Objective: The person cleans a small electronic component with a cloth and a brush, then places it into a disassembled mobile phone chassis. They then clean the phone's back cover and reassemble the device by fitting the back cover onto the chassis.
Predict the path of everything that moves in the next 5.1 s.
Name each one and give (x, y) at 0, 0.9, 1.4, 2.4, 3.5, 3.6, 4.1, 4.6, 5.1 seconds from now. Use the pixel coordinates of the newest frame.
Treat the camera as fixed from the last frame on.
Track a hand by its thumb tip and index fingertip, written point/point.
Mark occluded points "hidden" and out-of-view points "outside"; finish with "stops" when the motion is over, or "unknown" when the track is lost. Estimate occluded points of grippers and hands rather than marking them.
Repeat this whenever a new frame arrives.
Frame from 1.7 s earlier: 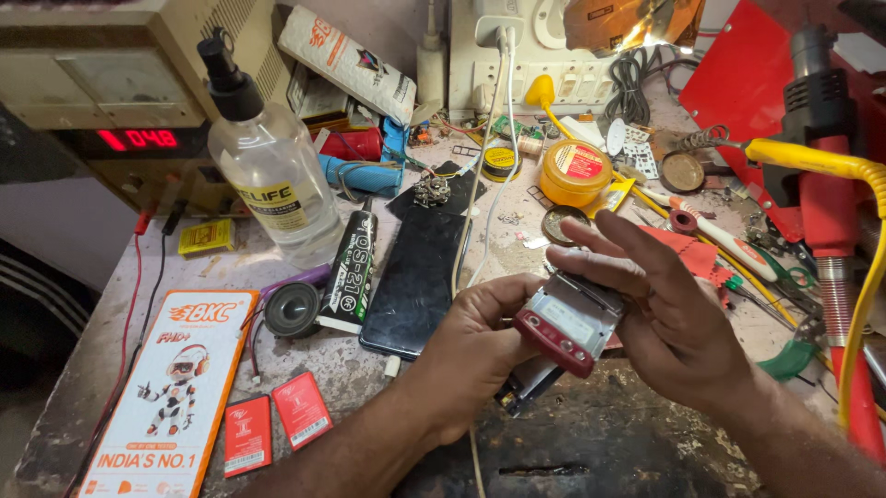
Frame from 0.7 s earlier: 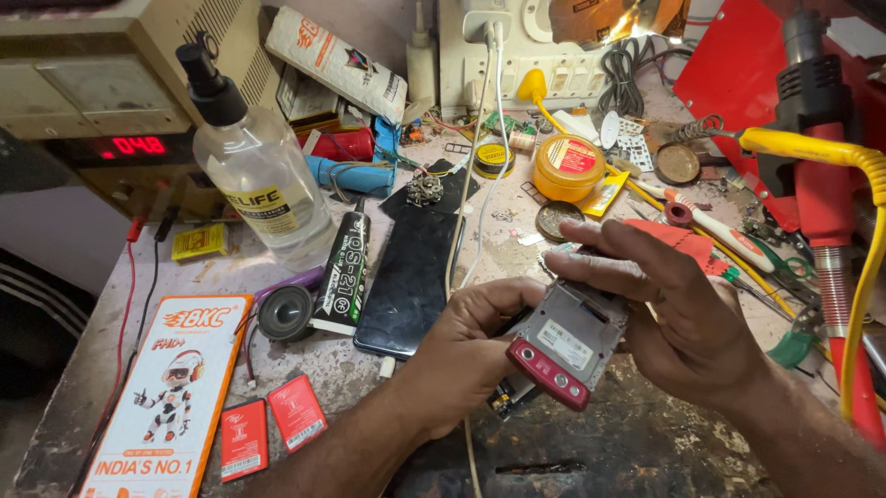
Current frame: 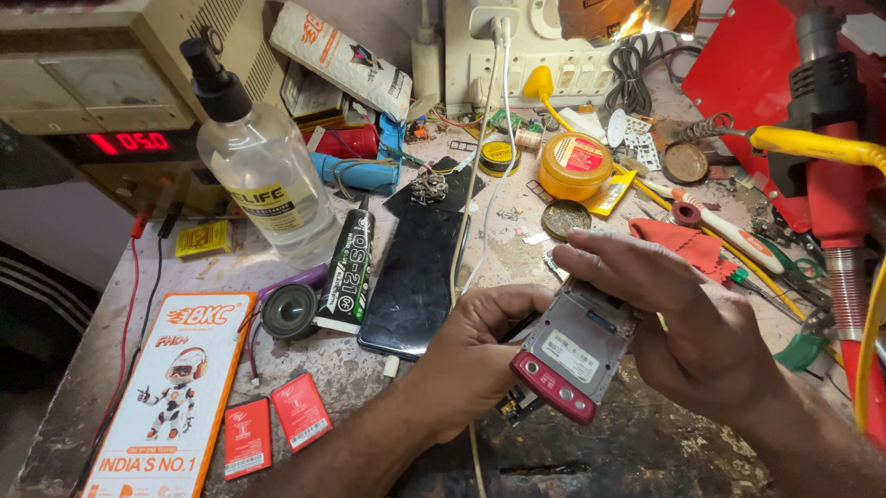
red and silver phone chassis with black front: (572, 350) (562, 321) (539, 309) (557, 316) (548, 333) (546, 329) (556, 325) (565, 272) (568, 262)
left hand: (564, 355)/(576, 325) (563, 330)/(575, 305) (549, 313)/(562, 297) (552, 332)/(559, 255) (539, 336)/(566, 268) (540, 331)/(567, 268) (532, 316)/(540, 290) (490, 257)/(520, 237) (540, 310)/(521, 223)
right hand: (637, 299)/(610, 239) (616, 291)/(640, 287) (607, 329)/(608, 296) (623, 331)/(640, 298) (600, 325)/(574, 311) (608, 319)/(578, 302) (599, 376)/(566, 276) (597, 319)/(580, 232) (607, 311)/(609, 208)

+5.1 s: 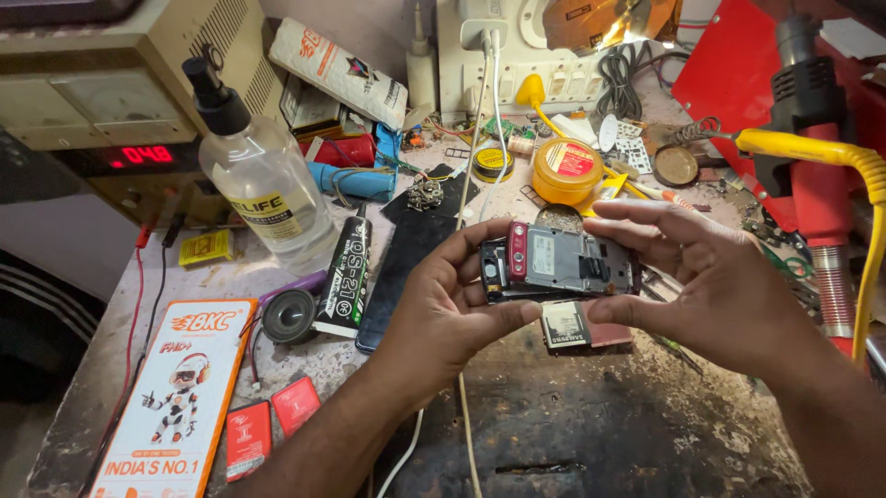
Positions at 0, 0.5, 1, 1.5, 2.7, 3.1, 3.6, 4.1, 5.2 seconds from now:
red and silver phone chassis with black front: (559, 264) (561, 268) (561, 271) (560, 275) (546, 278) (544, 285) (562, 293) (568, 310) (587, 268)
left hand: (533, 311)/(514, 227) (532, 312)/(517, 220) (531, 316)/(520, 228) (535, 319)/(522, 232) (526, 300)/(531, 270) (521, 302)/(530, 274) (550, 341)/(541, 297) (558, 385)/(545, 322) (526, 298)/(531, 259)
right hand: (599, 312)/(599, 211) (603, 317)/(610, 204) (606, 320)/(608, 206) (602, 320)/(603, 205) (597, 293)/(585, 255) (602, 293)/(590, 257) (604, 298)/(617, 261) (602, 328)/(633, 277) (617, 275)/(624, 238)

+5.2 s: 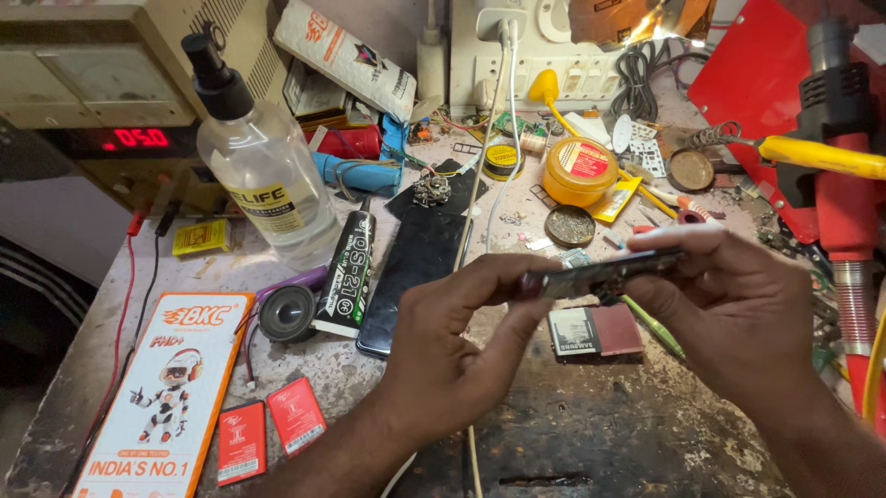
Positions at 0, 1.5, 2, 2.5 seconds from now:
red and silver phone chassis with black front: (602, 275) (570, 324) (561, 294) (534, 303)
left hand: (539, 305)/(546, 264) (564, 338)/(571, 307) (541, 299)/(542, 279) (521, 285)/(517, 260)
right hand: (631, 283)/(640, 244) (604, 328)/(595, 299) (599, 302)/(583, 292) (589, 329)/(563, 306)

